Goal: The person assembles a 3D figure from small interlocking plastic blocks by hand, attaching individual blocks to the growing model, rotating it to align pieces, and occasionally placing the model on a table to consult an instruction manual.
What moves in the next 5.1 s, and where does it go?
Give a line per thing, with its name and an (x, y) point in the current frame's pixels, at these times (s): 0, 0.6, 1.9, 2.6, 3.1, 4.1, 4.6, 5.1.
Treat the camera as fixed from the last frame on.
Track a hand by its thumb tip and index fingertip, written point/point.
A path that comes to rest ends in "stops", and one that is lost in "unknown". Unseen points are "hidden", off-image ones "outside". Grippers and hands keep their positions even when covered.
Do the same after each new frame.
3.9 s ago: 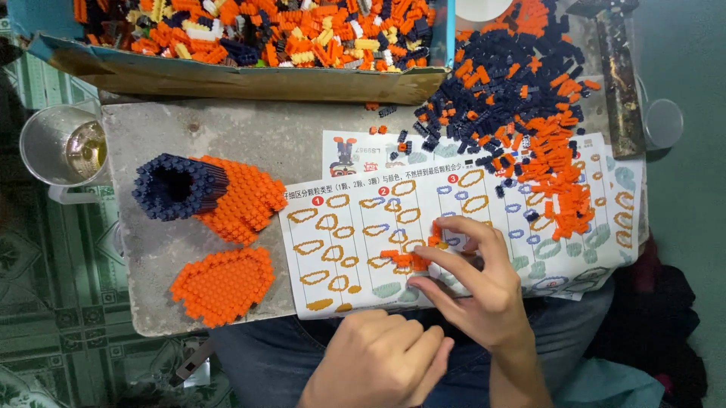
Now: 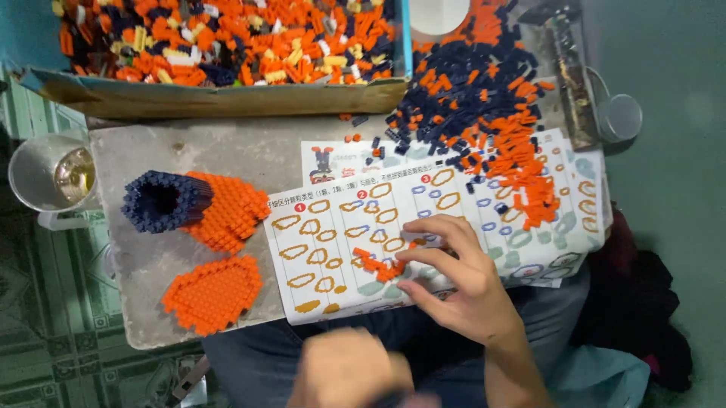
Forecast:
curved orange block assembly: (387, 270) (396, 264) (402, 260) (432, 246) (424, 245) (421, 245) (423, 247) (442, 257)
left hand: (435, 398)/(408, 387) (380, 279)/(373, 261) (376, 277)/(375, 257) (395, 290)/(397, 268) (408, 305)/(404, 289) (408, 304)/(403, 285) (405, 304)/(401, 285) (398, 297)/(398, 279)
right hand: (400, 289)/(399, 261) (509, 134)/(497, 122) (466, 275)/(466, 258) (428, 299)/(438, 288) (421, 300)/(430, 297) (420, 294)/(428, 291) (419, 295)/(426, 292) (422, 302)/(427, 292)

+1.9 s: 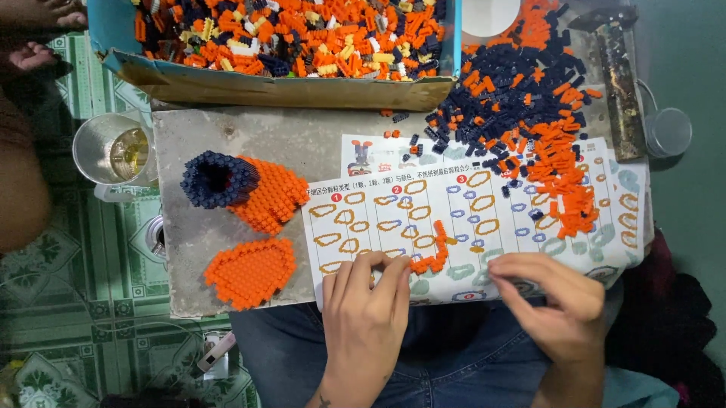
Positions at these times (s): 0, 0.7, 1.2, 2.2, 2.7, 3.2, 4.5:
curved orange block assembly: (431, 263) (464, 252) (455, 250) (452, 250) (454, 252) (472, 264) (406, 274)
left hand: (404, 278)/(404, 258) (422, 292)/(426, 270) (434, 308)/(432, 292) (435, 307)/(431, 288) (431, 307)/(429, 288) (426, 299)/(427, 281) (390, 285)/(383, 256)
right hand: (494, 285)/(495, 267) (455, 304)/(467, 294) (448, 304)/(458, 302) (448, 298)/(456, 296) (446, 300)/(455, 297) (448, 306)/(455, 297) (405, 293)/(400, 268)

